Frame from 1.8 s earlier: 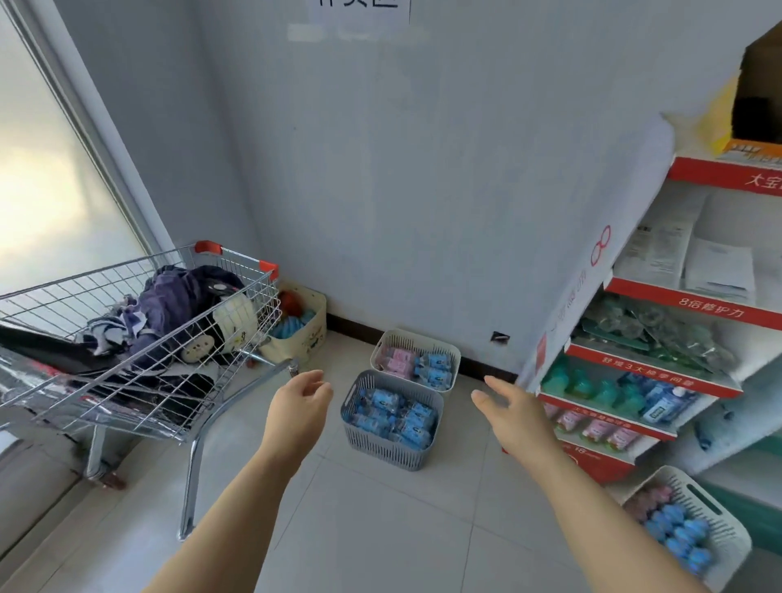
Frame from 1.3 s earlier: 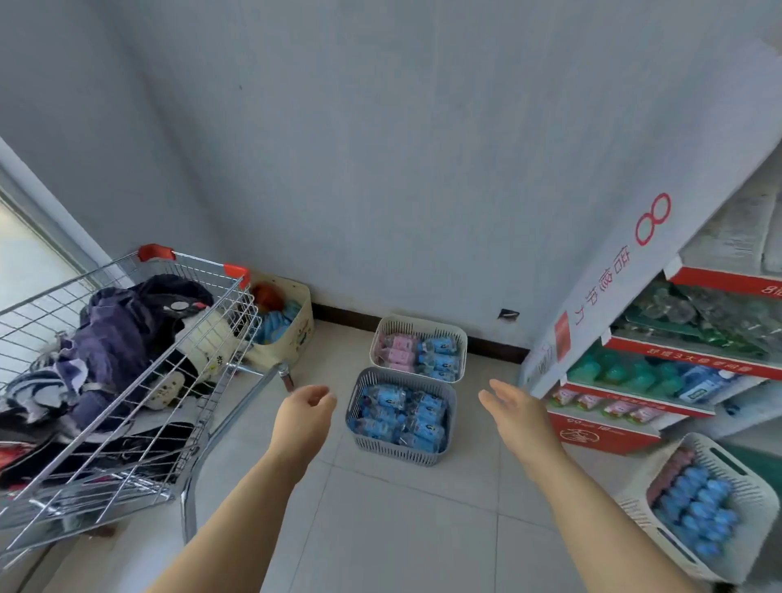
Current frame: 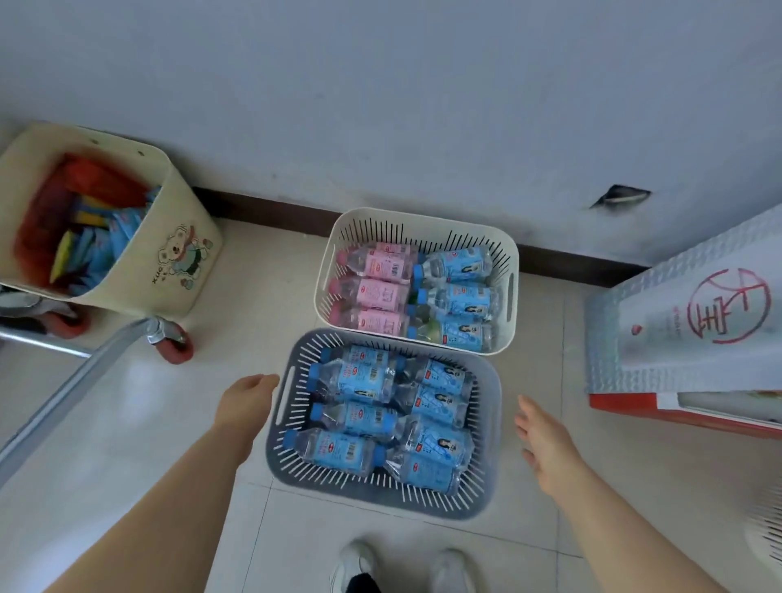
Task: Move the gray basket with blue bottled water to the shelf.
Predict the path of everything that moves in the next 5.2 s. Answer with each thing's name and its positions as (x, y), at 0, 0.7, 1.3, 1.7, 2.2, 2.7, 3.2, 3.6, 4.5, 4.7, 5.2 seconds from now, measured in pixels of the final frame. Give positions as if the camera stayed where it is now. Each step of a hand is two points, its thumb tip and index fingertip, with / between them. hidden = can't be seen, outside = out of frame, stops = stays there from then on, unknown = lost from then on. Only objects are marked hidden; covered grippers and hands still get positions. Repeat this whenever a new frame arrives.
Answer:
gray plastic basket of blue water bottles: (384, 423) (384, 424) (397, 469) (461, 532) hidden hidden hidden hidden hidden hidden hidden
left hand: (276, 375)/(276, 383) (289, 359)/(293, 388) (285, 385)/(290, 422) (251, 380)/(251, 452) unknown
right hand: (514, 398)/(515, 404) (499, 394)/(488, 417) (538, 430)/(537, 467) (727, 463)/(747, 544) unknown

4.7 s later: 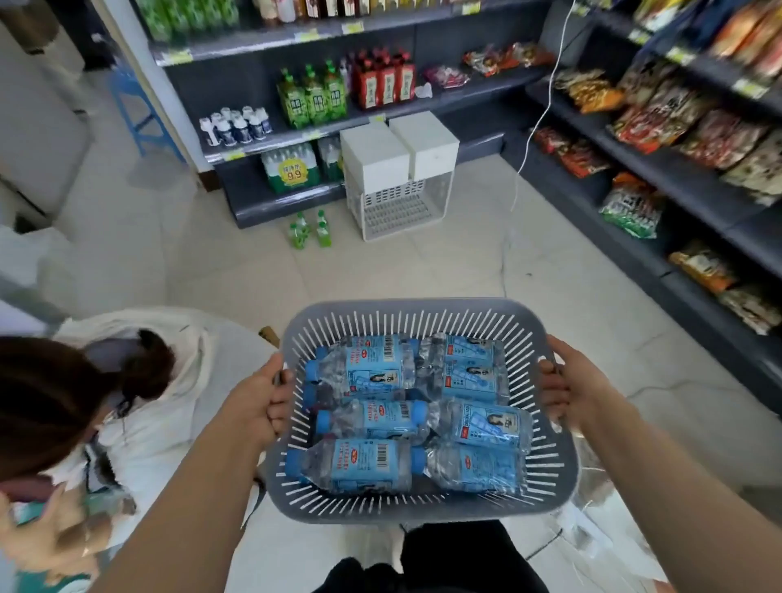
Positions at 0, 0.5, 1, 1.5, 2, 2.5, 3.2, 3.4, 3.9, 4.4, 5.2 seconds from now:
gray plastic basket of blue water bottles: (420, 411) (459, 273) (457, 185) (425, 117) (442, 87) (446, 67) (430, 65) (431, 70) (431, 79) stops
left hand: (282, 350)/(286, 378) (352, 240)/(360, 254) (368, 168)/(374, 175) (355, 96)/(359, 102) (383, 74)/(386, 76) (398, 52)/(401, 54) (416, 46)/(412, 47) (421, 51)/(417, 53) (425, 61)/(420, 63) (423, 64)/(421, 69) (422, 42)/(420, 49)
right hand: (541, 338)/(554, 370) (543, 232)/(555, 245) (524, 152)/(532, 158) (496, 104)/(498, 107) (501, 79)/(502, 78) (505, 66)/(502, 67) (477, 84)/(469, 83) (475, 88)/(467, 87) (470, 98)/(462, 95) (470, 100)/(460, 98) (468, 72)/(477, 80)

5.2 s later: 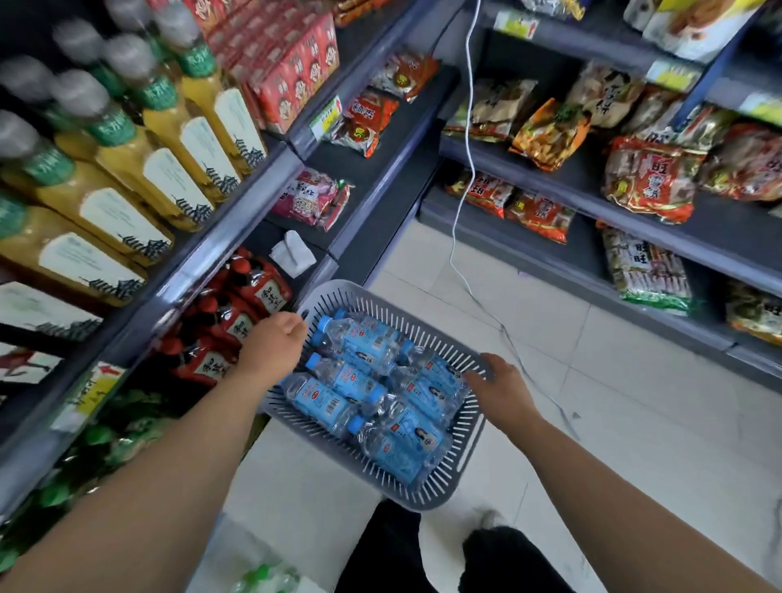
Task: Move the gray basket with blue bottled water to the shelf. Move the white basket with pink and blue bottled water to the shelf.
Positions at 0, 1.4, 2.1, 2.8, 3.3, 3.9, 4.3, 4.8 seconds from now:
left hand: (302, 319)/(298, 317) outside unknown
right hand: (468, 369)/(482, 351) outside unknown

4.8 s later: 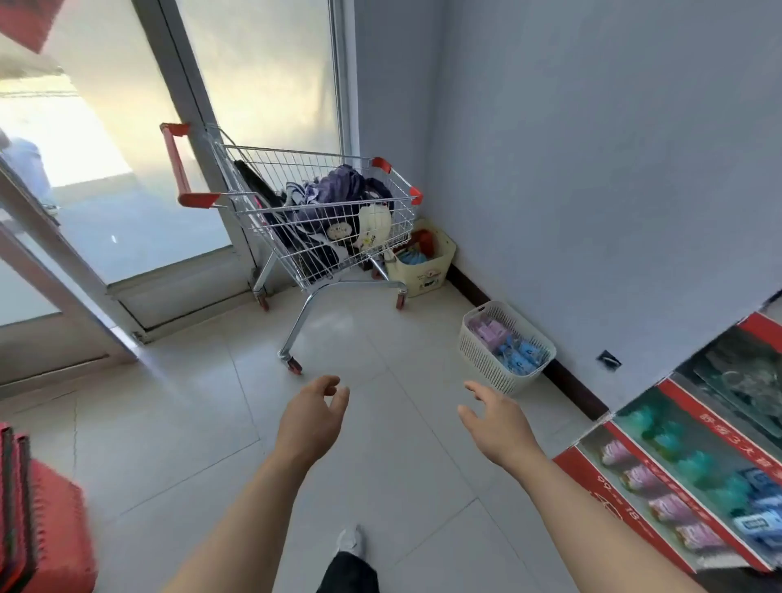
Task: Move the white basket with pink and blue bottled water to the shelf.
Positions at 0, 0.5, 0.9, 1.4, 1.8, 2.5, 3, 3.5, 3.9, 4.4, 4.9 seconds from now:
white plastic basket of pink and blue water bottles: (506, 347) (506, 347) (506, 347) (506, 347) (506, 347) (506, 347) (500, 346) (501, 346) (495, 349) (511, 327) (525, 313)
left hand: (341, 385)/(337, 378) (391, 274)/(389, 274) (451, 240)/(446, 242) (483, 224)/(479, 227) (500, 236)/(496, 240) (487, 298)/(481, 304) (487, 304)/(483, 315) (488, 304)/(481, 307) (484, 303)/(478, 305) (502, 273)/(496, 274) (534, 244)/(521, 242)
right hand: (462, 406)/(466, 383) (471, 316)/(481, 308) (516, 276)/(524, 273) (538, 261)/(544, 262) (544, 272)/(549, 275) (541, 333)/(546, 335) (551, 359)/(538, 361) (552, 359)/(542, 360) (549, 365)/(539, 365) (577, 350)/(563, 350) (608, 360)/(586, 355)

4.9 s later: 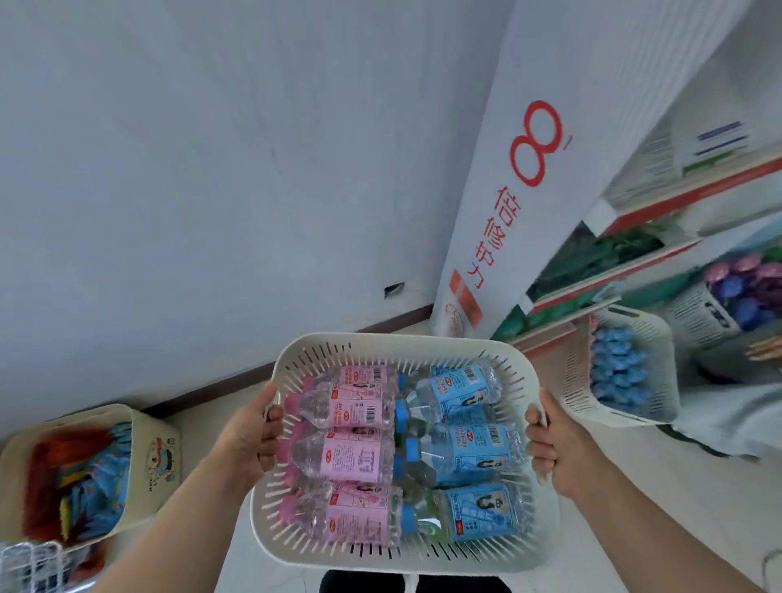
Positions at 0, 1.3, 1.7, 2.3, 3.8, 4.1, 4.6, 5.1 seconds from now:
white plastic basket of pink and blue water bottles: (406, 452) outside outside outside outside outside outside outside
left hand: (274, 380)/(269, 417) outside outside outside outside outside outside outside
right hand: (539, 385)/(535, 419) outside outside unknown

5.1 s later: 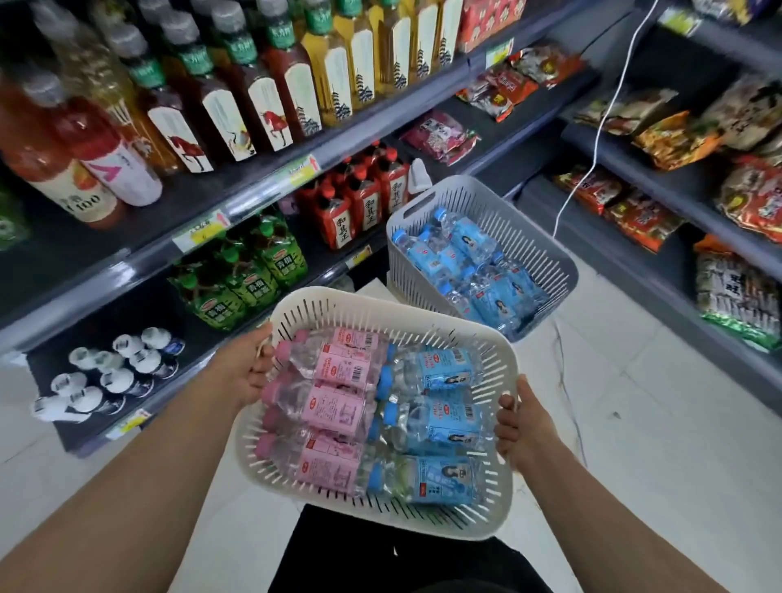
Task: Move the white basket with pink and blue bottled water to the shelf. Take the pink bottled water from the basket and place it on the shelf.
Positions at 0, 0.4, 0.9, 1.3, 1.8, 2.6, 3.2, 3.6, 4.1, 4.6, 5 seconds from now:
white plastic basket of pink and blue water bottles: (378, 412) (368, 364) (370, 330) (372, 332) (379, 338) stops
pink-label water bottle: (325, 406) (325, 406) (325, 406) (325, 406) (325, 406) (325, 406) (325, 406) (342, 307) (317, 296) (308, 307) (261, 293)
pink-label water bottle: (334, 362) (334, 362) (334, 362) (334, 362) (334, 362) (334, 362) (334, 362) (334, 362) (377, 332) (372, 323) (325, 277)
left hand: (273, 324)/(271, 344) (309, 266)/(300, 282) (342, 240)/(329, 251) (342, 244)/(330, 256) (325, 236)/(320, 252) (298, 306)/(295, 318) (331, 296)/(310, 292) (353, 296)/(313, 290) (327, 298)/(299, 287) (319, 308)/(285, 299) (278, 293)/(222, 287)
right hand: (517, 374)/(510, 406) (496, 375)/(480, 399) (474, 372)/(451, 385) (475, 370)/(449, 385) (473, 366)/(470, 378) (403, 284)/(404, 272) (383, 272)/(376, 256) (386, 273)/(369, 265) (353, 282)/(353, 269) (356, 290)/(352, 280) (324, 246)/(321, 227)

